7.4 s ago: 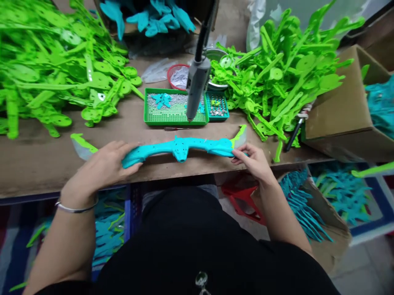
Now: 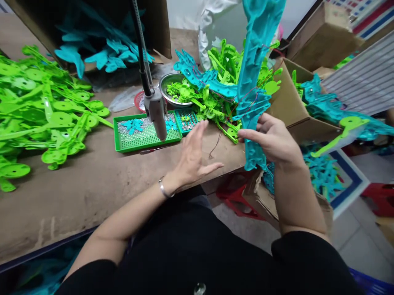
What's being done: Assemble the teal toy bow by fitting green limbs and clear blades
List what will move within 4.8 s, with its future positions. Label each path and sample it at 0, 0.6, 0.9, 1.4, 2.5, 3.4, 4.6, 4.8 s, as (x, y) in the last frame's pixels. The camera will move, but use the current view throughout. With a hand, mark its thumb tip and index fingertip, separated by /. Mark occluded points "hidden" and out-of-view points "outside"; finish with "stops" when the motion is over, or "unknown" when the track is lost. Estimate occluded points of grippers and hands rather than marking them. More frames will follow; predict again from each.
teal bow half-shell with LED wires: (251, 102) (263, 123) (274, 134) (184, 176) (158, 164) (158, 168) stops
left hand: (224, 166)/(207, 122) (253, 139)/(253, 137) (256, 143)/(258, 146) (174, 177)/(170, 180) (109, 224)/(110, 226) (155, 178)/(150, 159) (149, 177)/(150, 163) (149, 177)/(151, 163)
right hand: (237, 130)/(243, 121) (254, 139)/(256, 136) (235, 134)/(234, 133) (257, 179)/(234, 142) (214, 158)/(215, 158) (198, 128)/(192, 127) (200, 125)/(196, 125) (199, 125)/(195, 125)

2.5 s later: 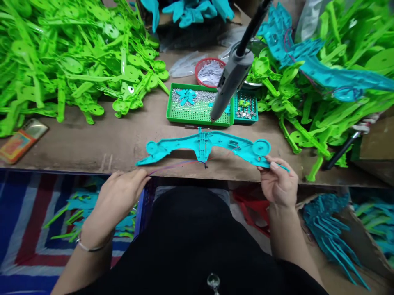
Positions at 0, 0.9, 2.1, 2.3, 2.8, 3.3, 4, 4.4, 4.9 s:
left hand: (149, 180)/(147, 181) (192, 156)/(195, 135) (187, 152)/(192, 140) stops
right hand: (271, 161)/(271, 161) (257, 117)/(250, 115) (259, 116)/(253, 114) (257, 114)/(251, 113) (254, 113)/(249, 116) (224, 142)/(221, 141) (247, 123)/(240, 122) (251, 117)/(249, 117) (232, 140)/(226, 137)

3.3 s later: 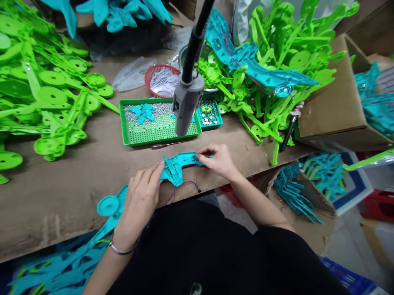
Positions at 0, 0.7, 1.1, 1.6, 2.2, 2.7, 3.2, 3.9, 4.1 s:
right hand: (198, 156)/(195, 155) (215, 132)/(209, 131) (217, 122)/(215, 122) (206, 151)/(199, 149) (201, 153)/(198, 152) (199, 156)/(196, 155) stops

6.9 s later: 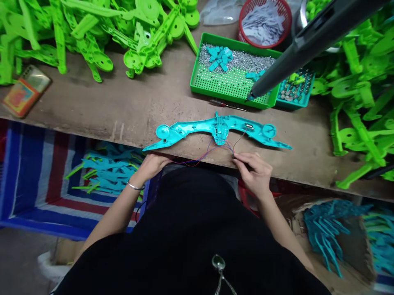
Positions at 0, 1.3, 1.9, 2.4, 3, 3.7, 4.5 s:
teal bow half-shell with LED wires: (220, 128) (221, 128) (224, 127) (228, 121) (219, 127) (221, 132) (220, 131)
left hand: (170, 161)/(172, 161) (155, 140)/(162, 135) (156, 146)/(175, 135) (222, 154)/(236, 124) (226, 134)/(221, 108) (223, 145)/(223, 109) (214, 135)/(207, 133)
right hand: (235, 160)/(232, 157) (213, 179)/(211, 169) (302, 177)/(275, 170) (234, 155)/(206, 128) (241, 129)/(231, 128) (238, 127)/(233, 129) (238, 132)/(235, 134)

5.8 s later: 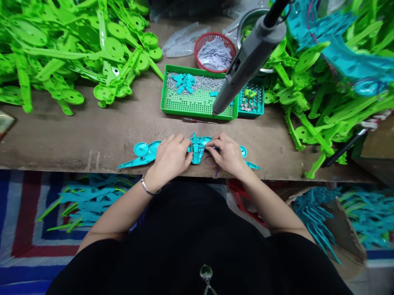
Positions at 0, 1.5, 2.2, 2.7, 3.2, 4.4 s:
left hand: (190, 151)/(191, 149) (169, 150)/(174, 151) (170, 153)/(175, 154) (149, 146)/(157, 144) unknown
right hand: (207, 147)/(205, 147) (207, 143)/(205, 139) (202, 149)/(203, 141) (211, 142)/(210, 137) (211, 172)/(207, 172) (215, 139)/(216, 138)

